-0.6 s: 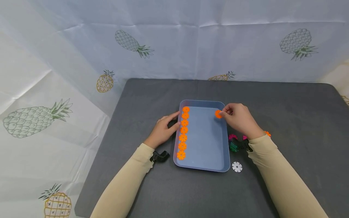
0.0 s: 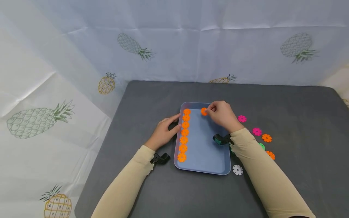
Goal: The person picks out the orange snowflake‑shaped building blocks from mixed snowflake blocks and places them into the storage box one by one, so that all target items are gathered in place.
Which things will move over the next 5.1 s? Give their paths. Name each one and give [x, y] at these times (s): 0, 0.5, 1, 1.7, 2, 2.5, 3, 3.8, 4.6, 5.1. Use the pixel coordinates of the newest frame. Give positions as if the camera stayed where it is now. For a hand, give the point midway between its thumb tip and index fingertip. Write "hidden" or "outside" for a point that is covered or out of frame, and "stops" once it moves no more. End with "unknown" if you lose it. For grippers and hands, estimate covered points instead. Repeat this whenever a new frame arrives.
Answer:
orange snowflake block: [204, 111] [198, 111] stops
right hand: [208, 112] [201, 111] [199, 113] [200, 115] [201, 115] [201, 115] [204, 115] [213, 124] [237, 131] [257, 132]

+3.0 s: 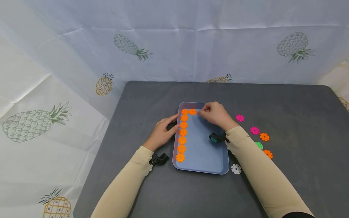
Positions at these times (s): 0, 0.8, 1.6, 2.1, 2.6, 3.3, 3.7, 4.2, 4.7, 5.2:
orange snowflake block: [264, 137] [264, 137] hidden hidden [264, 135] [264, 137] [261, 133] [244, 124] [222, 114] [203, 116]
right hand: [201, 115] [210, 124] [233, 131] [252, 132] [267, 136] [269, 139] [266, 133] [249, 123] [227, 113] [206, 116]

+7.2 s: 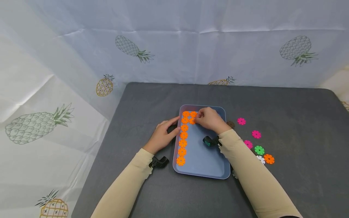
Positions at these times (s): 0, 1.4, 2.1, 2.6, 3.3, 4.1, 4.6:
orange snowflake block: [269, 159] [269, 159] [269, 159] [269, 159] [269, 159] [255, 143] [240, 127]
right hand: [196, 121] [220, 134] [249, 142] [265, 154] [270, 160] [260, 145] [245, 128]

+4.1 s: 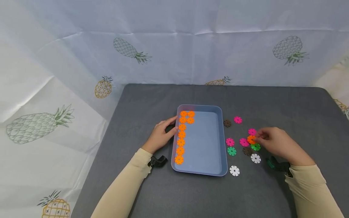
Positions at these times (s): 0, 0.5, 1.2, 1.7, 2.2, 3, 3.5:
orange snowflake block: [252, 140] [237, 125] [209, 121] [196, 122] [192, 126] stops
right hand: [257, 142] [242, 126] [212, 121] [198, 122] [195, 127] [194, 129] [198, 126]

